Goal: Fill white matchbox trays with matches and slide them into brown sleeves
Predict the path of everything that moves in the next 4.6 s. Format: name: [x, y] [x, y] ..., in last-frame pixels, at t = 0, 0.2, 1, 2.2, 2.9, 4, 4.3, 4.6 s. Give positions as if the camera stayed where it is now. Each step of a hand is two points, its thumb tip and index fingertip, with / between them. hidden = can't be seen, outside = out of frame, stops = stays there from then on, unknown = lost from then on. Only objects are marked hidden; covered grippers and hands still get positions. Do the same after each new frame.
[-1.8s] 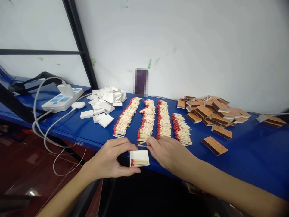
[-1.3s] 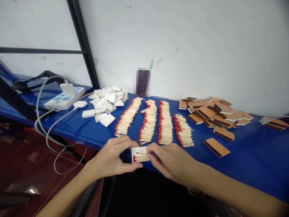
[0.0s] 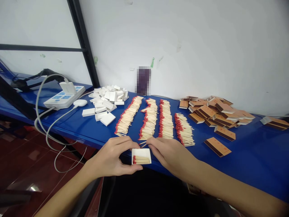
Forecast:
red-tipped match: [144, 143] [143, 143] [141, 152] hidden hidden hidden hidden hidden
red-tipped match: hidden hidden hidden [146, 144] [142, 153] hidden hidden hidden
red-tipped match: hidden hidden hidden hidden [149, 142] [142, 151] hidden hidden
right hand: [152, 146]/[149, 150] [152, 146]/[151, 150] [148, 153]/[149, 157] [153, 145]/[152, 148] [154, 143]/[149, 144] [150, 153]/[150, 156] stops

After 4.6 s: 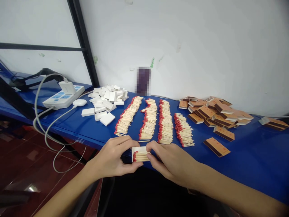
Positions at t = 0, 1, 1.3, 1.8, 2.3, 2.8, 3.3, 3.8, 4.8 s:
right hand: [150, 155]/[149, 156] [153, 144]/[150, 146] [152, 145]/[152, 148] [151, 147]/[150, 149] [152, 146]/[148, 145] [152, 144]/[147, 143] [152, 145]/[149, 146] [153, 143]/[153, 147] [153, 144]/[151, 146]

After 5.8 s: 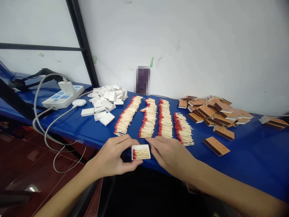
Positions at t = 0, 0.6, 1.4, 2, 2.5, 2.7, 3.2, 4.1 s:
right hand: [154, 145]/[146, 143] [153, 145]/[149, 145] [153, 142]/[149, 144] [152, 141]/[150, 146] [150, 144]/[149, 148] [150, 138]/[149, 142] [149, 142]/[151, 145] [150, 138]/[152, 143]

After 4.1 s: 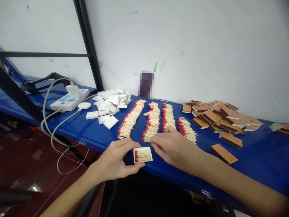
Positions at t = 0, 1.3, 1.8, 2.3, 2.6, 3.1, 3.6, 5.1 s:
red-tipped match: hidden [147, 145] [146, 145] [142, 155] hidden hidden hidden hidden
red-tipped match: hidden hidden hidden hidden [149, 143] [149, 143] [149, 144] [143, 155]
left hand: [141, 160]/[141, 151] [141, 161]/[142, 152] [141, 160]/[141, 150] [142, 161]/[142, 151] [141, 161]/[141, 153] [142, 163]/[143, 151] [145, 166]/[142, 152] [143, 164]/[142, 152]
right hand: [153, 143]/[155, 148] [154, 146]/[154, 151] [154, 145]/[155, 149] [148, 153]/[150, 158] [156, 141]/[157, 146] [156, 144]/[154, 145] [156, 144]/[155, 146] [151, 159]/[152, 162]

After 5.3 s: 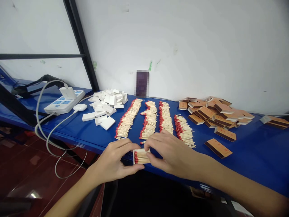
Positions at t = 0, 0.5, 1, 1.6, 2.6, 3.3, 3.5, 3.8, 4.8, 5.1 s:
right hand: [149, 153]/[149, 155] [148, 142]/[148, 145] [149, 142]/[151, 147] [149, 140]/[151, 146] [154, 140]/[151, 141] [150, 140]/[150, 142] [150, 140]/[151, 143] [149, 140]/[151, 144] [152, 143]/[153, 147] [153, 143]/[154, 147]

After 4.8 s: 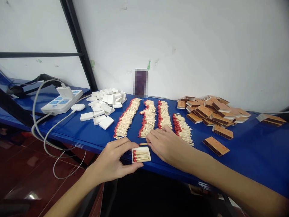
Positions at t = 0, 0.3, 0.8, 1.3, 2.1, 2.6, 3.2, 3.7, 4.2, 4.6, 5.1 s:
red-tipped match: [144, 144] [144, 145] [144, 145] [145, 145] [145, 141] [140, 151] hidden hidden hidden hidden hidden
red-tipped match: hidden hidden hidden hidden hidden hidden hidden [145, 142] [146, 142] [141, 149] hidden
right hand: [151, 142]/[152, 146] [151, 142]/[152, 146] [155, 143]/[153, 148] [152, 140]/[153, 145] [152, 139]/[155, 144] [146, 151]/[149, 153] [152, 140]/[154, 144] [151, 141]/[153, 145] [152, 141]/[152, 144] [149, 149]/[150, 151] [151, 145]/[148, 149]

